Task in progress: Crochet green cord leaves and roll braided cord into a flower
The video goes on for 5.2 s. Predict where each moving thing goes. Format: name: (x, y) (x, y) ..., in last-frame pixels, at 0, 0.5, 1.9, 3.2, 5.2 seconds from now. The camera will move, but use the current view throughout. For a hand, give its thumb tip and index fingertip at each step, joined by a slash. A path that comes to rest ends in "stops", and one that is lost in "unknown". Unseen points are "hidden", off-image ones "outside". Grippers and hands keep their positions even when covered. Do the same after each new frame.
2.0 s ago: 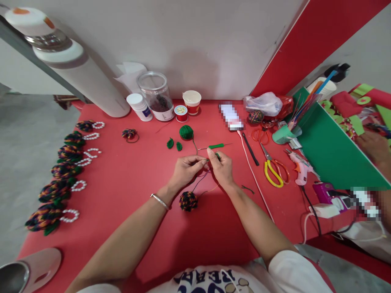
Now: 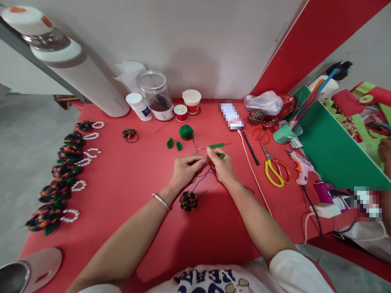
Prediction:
short green yarn piece: (219, 155) (222, 155) (217, 154) hidden (202, 239)
left hand: (207, 159)/(207, 159) (209, 162)/(208, 164) (207, 159)/(205, 161) (202, 159)/(199, 164) (187, 216)/(200, 217)

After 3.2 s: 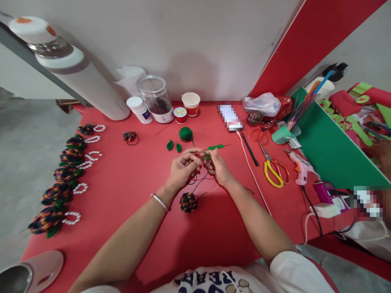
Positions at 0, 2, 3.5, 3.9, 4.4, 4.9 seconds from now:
short green yarn piece: hidden (201, 237) (189, 173) (211, 162) (215, 134) (204, 159)
pink plastic yarn needle: hidden (189, 205) hidden hidden (197, 150) (197, 151)
left hand: (202, 161)/(199, 166) (186, 216)/(199, 217) (195, 178)/(195, 183) (194, 167)/(190, 173) (194, 161)/(190, 166) (191, 158)/(187, 166)

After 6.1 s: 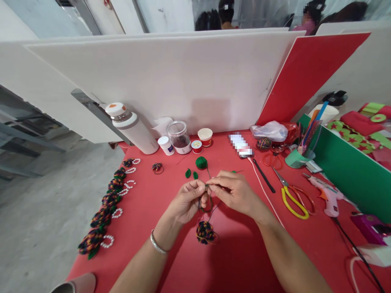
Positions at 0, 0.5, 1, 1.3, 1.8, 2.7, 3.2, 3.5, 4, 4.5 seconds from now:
short green yarn piece: (219, 187) (220, 187) (223, 188) (225, 184) (223, 176) (236, 171) stops
pink plastic yarn needle: hidden hidden hidden hidden hidden (208, 173) (218, 166) (221, 170) (241, 182) (255, 169)
left hand: (206, 188)/(205, 191) (206, 188)/(203, 188) (208, 191)/(205, 189) (209, 192)/(203, 190) (204, 184)/(202, 187) (200, 176)/(200, 179) (197, 190)/(196, 188) (189, 199)/(189, 200) (216, 256)/(211, 218) (210, 238)/(212, 222)
right hand: (212, 186)/(204, 186) (213, 186)/(209, 189) (212, 186)/(208, 190) (216, 181)/(213, 185) (225, 176)/(222, 176) (213, 176)/(210, 180) (214, 174)/(213, 173) (216, 183)/(212, 180) (240, 193)/(232, 188) (260, 176)/(255, 171)

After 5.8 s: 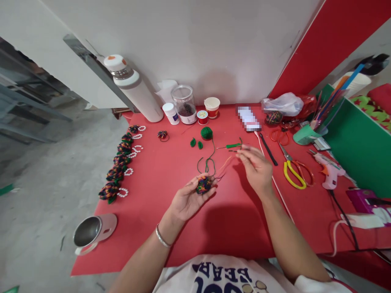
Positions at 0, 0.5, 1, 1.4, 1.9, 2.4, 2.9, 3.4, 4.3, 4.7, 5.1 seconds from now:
multicolored braided cord flower: (204, 185) (203, 189) (203, 188) (203, 189) (204, 189) (206, 174) (207, 168) (207, 167) (203, 166) (204, 162) (205, 161)
pink plastic yarn needle: (235, 151) (216, 174) (206, 175) (204, 175) (203, 175) (205, 161) (207, 155) (206, 157) (202, 156) stops
left hand: (200, 182)/(207, 176) (200, 182)/(209, 182) (200, 181)/(211, 180) (200, 180)/(210, 180) (201, 180)/(210, 180) (204, 167)/(212, 168) (206, 159)/(215, 162) (205, 159)/(214, 163) (202, 157)/(208, 157) (203, 155)/(207, 155) (202, 154)/(209, 155)
right hand: (242, 155)/(237, 151) (223, 172)/(217, 175) (213, 167)/(207, 170) (209, 165)/(205, 170) (206, 167)/(202, 170) (206, 154)/(201, 157) (209, 149)/(205, 152) (207, 152)/(204, 156) (210, 160)/(197, 150) (206, 170)/(203, 172) (206, 174)/(203, 174)

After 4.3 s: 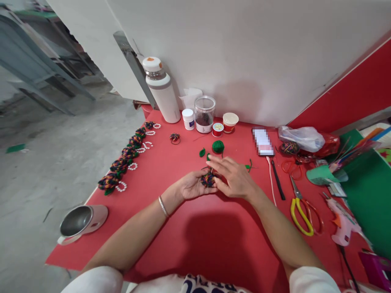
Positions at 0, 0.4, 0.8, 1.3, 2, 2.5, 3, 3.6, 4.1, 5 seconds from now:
pink plastic yarn needle: (211, 172) (211, 171) (211, 170) (212, 169) (205, 199) (198, 218) (196, 212) (213, 248) (251, 209) hidden
left hand: (209, 172)/(215, 173) (210, 170)/(215, 172) (210, 169)/(217, 172) (210, 169)/(217, 172) (208, 168)/(217, 172) (209, 166)/(215, 170) (208, 165)/(216, 170) (206, 164)/(213, 168) (206, 165)/(212, 169) (210, 167)/(215, 170)
right hand: (218, 178)/(207, 165) (212, 188)/(207, 189) (210, 191)/(207, 191) (210, 189)/(206, 190) (209, 194)/(205, 193) (199, 210)/(201, 212) (198, 214)/(200, 221) (219, 251)/(222, 255) (257, 210)/(250, 210) (218, 188)/(217, 179)

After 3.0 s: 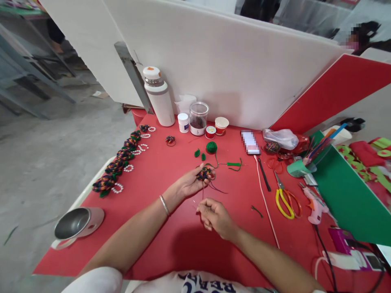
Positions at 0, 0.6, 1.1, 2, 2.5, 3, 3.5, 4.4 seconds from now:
multicolored braided cord flower: (205, 174) (202, 173) (201, 174) (203, 175) (201, 182) (198, 173) stops
pink plastic yarn needle: (195, 204) (212, 235) (243, 200) hidden hidden (228, 155) (212, 178) (210, 178)
left hand: (204, 164)/(211, 167) (202, 162)/(208, 166) (202, 164)/(207, 167) (206, 165)/(210, 168) (208, 169)/(204, 176) (194, 157)/(205, 167) (194, 157)/(205, 166) (197, 159)/(207, 166)
right hand: (198, 205)/(199, 213) (218, 234)/(219, 241) (248, 199)/(242, 201) (213, 183)/(212, 176) (195, 167)/(194, 167) (232, 166)/(227, 157) (218, 176)/(215, 177) (217, 179)/(215, 181)

